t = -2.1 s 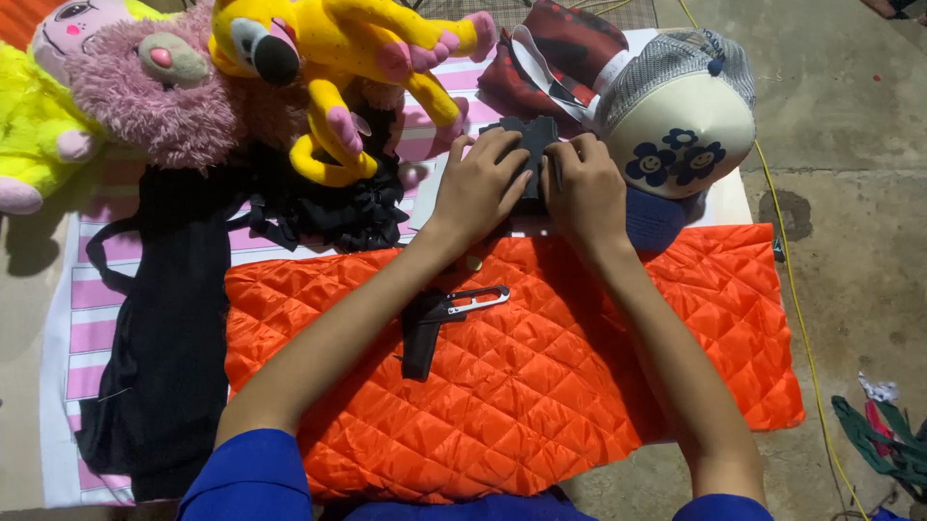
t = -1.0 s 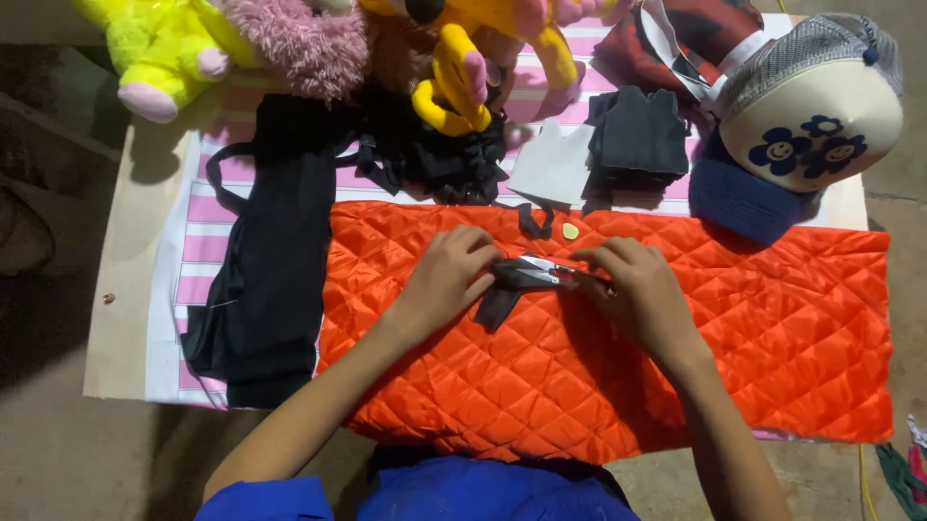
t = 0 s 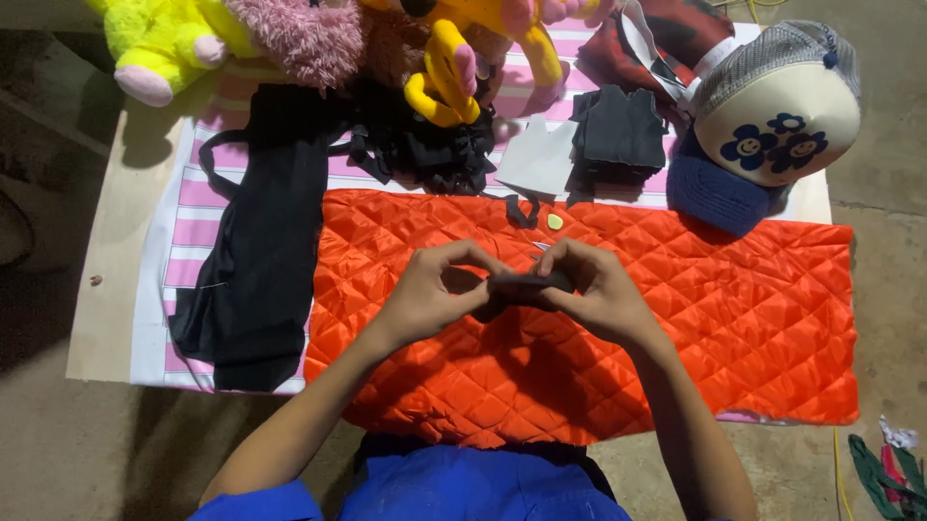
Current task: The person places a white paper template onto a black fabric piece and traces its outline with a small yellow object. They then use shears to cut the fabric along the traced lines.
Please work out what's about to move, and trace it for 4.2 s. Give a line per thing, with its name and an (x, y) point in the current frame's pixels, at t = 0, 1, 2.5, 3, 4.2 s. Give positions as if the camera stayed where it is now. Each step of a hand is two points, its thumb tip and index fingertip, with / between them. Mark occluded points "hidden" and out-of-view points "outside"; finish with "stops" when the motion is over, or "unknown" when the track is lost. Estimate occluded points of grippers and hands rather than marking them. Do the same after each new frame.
small black fabric rectangle: (521, 288) (522, 305) (521, 264) (510, 278) (510, 278)
black and white thread snips: (550, 252) (550, 252) (560, 254) (577, 269) (622, 291)
left hand: (491, 288)/(501, 276) (513, 289)/(523, 270) (527, 327)/(529, 260) (511, 334)/(522, 274) (511, 307)/(512, 270)
right hand: (537, 291)/(536, 270) (536, 285)/(526, 265) (556, 256)/(562, 244) (578, 285)/(579, 262) (468, 157)/(478, 130)

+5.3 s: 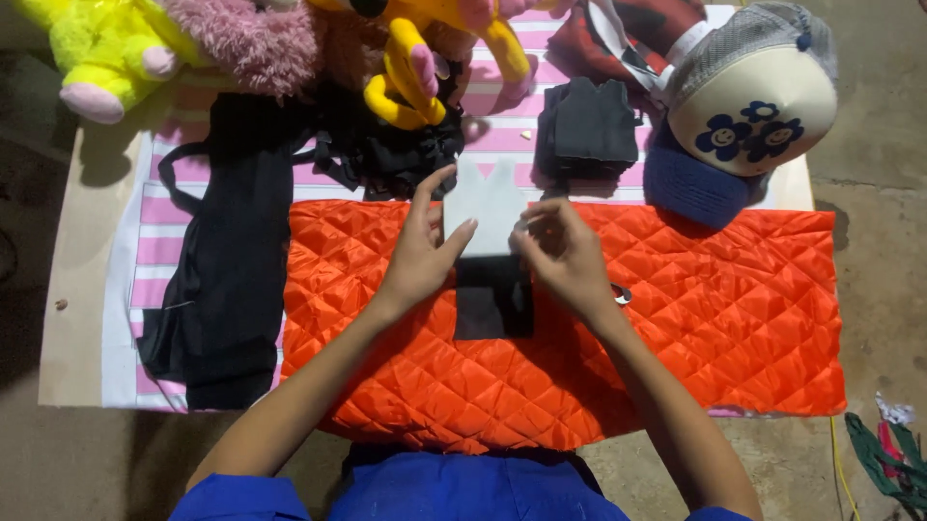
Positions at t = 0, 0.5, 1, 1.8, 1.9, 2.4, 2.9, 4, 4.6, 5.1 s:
white vest-shaped paper template: (484, 211) (479, 256) stops
left hand: (476, 225)/(453, 165) (464, 273)/(463, 235) (480, 303)/(475, 243) (478, 302)/(478, 243) (479, 302)/(479, 243) (480, 305)/(481, 246) (479, 305)/(482, 246) (474, 311)/(467, 236) (474, 311)/(471, 239) (474, 311)/(473, 242)
right hand: (512, 237)/(524, 214) (504, 283)/(512, 244) (518, 273)/(517, 242) (520, 246)/(526, 238) (507, 244)/(511, 240) (509, 232)/(521, 216) (511, 212)/(516, 198) (473, 304)/(459, 270) stops

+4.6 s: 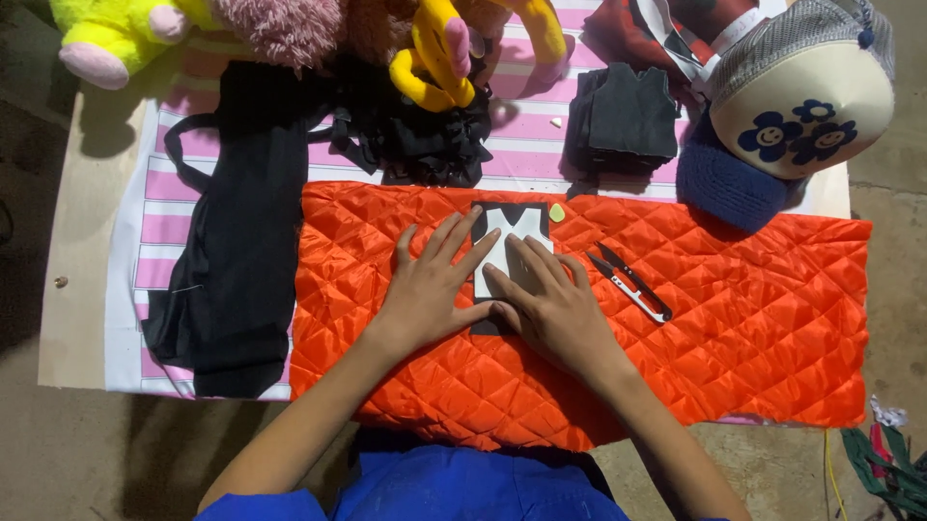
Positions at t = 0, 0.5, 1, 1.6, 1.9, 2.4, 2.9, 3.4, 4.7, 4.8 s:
left hand: (497, 306)/(499, 230) (497, 306)/(500, 233) (490, 305)/(516, 251) (520, 296)/(514, 257) (524, 291)/(535, 245) (509, 296)/(533, 232) (504, 292)/(528, 230) (490, 293)/(505, 216) (510, 285)/(525, 246) (509, 284)/(526, 247)
right hand: (497, 304)/(486, 266) (495, 303)/(484, 263) (496, 304)/(491, 266) (549, 278)/(547, 260) (551, 282)/(547, 267) (536, 288)/(521, 269) (531, 298)/(510, 268) (529, 306)/(504, 275) (554, 215)/(556, 206) (556, 213)/(557, 207)

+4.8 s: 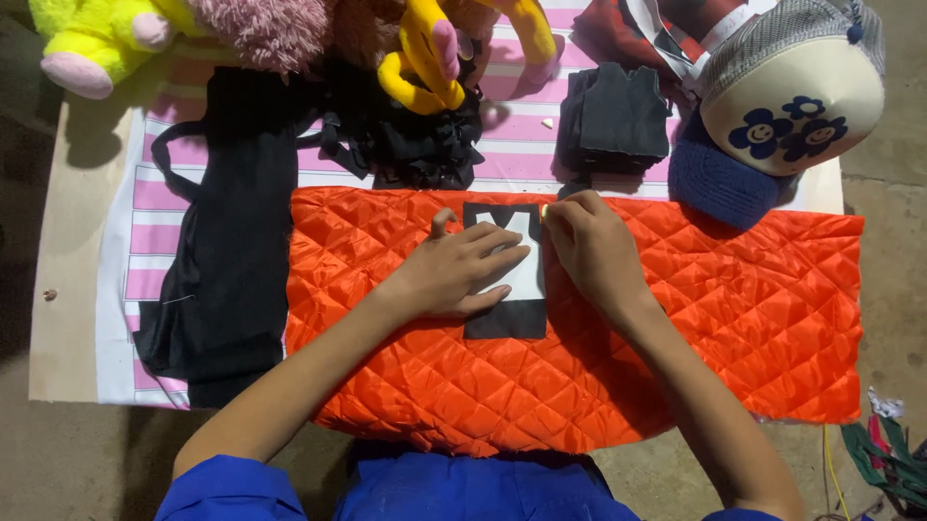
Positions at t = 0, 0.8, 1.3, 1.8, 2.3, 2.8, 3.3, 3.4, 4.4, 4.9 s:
small yellow chalk: (545, 211) (538, 242) (532, 229) (530, 223) (525, 210) (532, 205) (525, 207) (523, 209) (520, 213) (513, 218)
right hand: (552, 218)/(552, 212) (547, 245)/(542, 238) (539, 238)/(533, 234) (533, 234)/(532, 225) (529, 213)/(528, 208) (540, 210)/(535, 196) (541, 213)/(533, 204) (538, 214)/(530, 204) (533, 215)/(525, 210) (526, 222)/(512, 215)

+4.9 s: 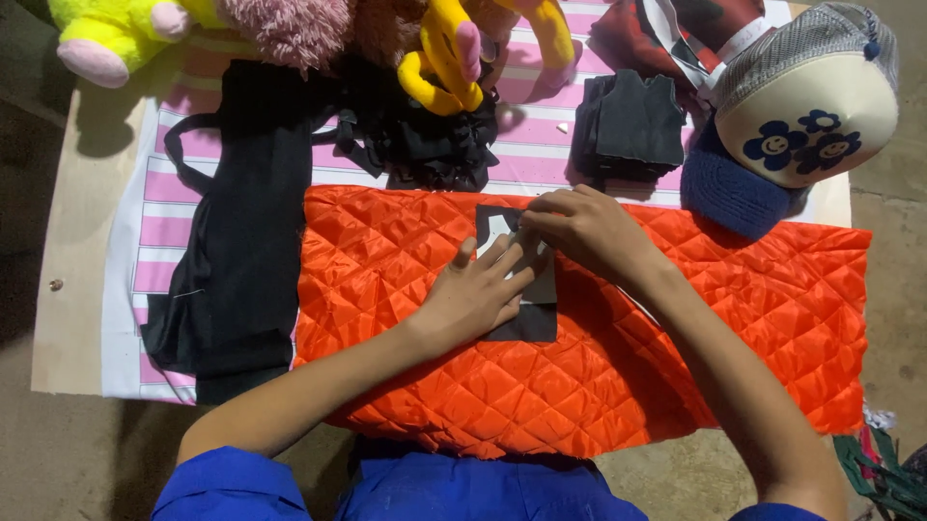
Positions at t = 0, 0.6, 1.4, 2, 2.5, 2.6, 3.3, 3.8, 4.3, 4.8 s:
small yellow chalk: (524, 220) (521, 215) (533, 219) (518, 222) (511, 204) (521, 207) (496, 217) (503, 215) (498, 220) hidden
left hand: (514, 289)/(534, 265) (517, 289)/(530, 268) (515, 291)/(528, 273) (515, 299)/(501, 287) (517, 295)/(507, 281) (518, 294)/(522, 277) (520, 295)/(505, 290) (521, 291)/(510, 285) (529, 298)/(520, 286) (508, 302)/(536, 255)
right hand: (536, 225)/(522, 217) (537, 230)/(534, 224) (547, 229)/(538, 223) (521, 231)/(523, 233) (516, 210)/(510, 199) (528, 216)/(520, 200) (505, 222)/(497, 218) (506, 222)/(509, 215) (507, 224)/(497, 216) (495, 237)/(481, 236)

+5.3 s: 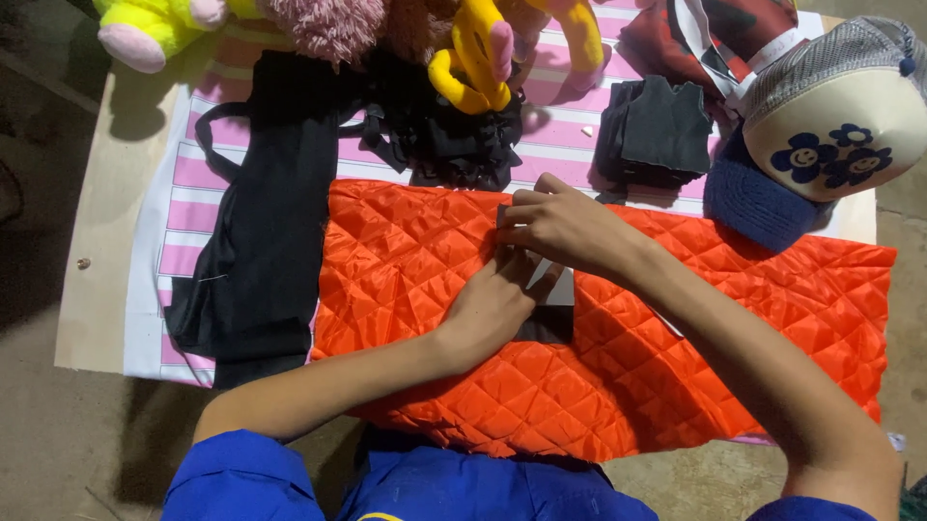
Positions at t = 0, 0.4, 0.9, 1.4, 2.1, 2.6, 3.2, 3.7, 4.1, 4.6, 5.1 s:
small black fabric rectangle: (537, 282) (537, 282) (537, 282) (537, 282) (537, 282) (537, 282) (537, 282) (537, 282) (540, 282) (567, 267) (557, 260)
white vest-shaped paper template: (542, 268) (542, 268) (542, 268) (542, 268) (542, 268) (542, 268) (542, 268) (539, 266) (542, 265) (684, 240) (700, 244)
left hand: (520, 300)/(557, 251) (550, 289)/(562, 274) (525, 277)/(526, 271) (531, 275)/(551, 259) (529, 268)/(556, 257) (525, 276)/(544, 271) (532, 283)/(549, 258) (532, 266)/(529, 248) (535, 271)/(542, 230) (524, 242)/(502, 239) (547, 251)/(504, 241)
right hand: (506, 240)/(500, 238) (537, 221)/(531, 233) (569, 223)/(558, 214) (532, 312)/(520, 311) (543, 314)/(542, 310) (591, 311)/(583, 303) (574, 296)/(569, 275) (562, 287)/(578, 271) (553, 277)/(581, 274) (697, 254)/(722, 240) (636, 275)/(665, 262)

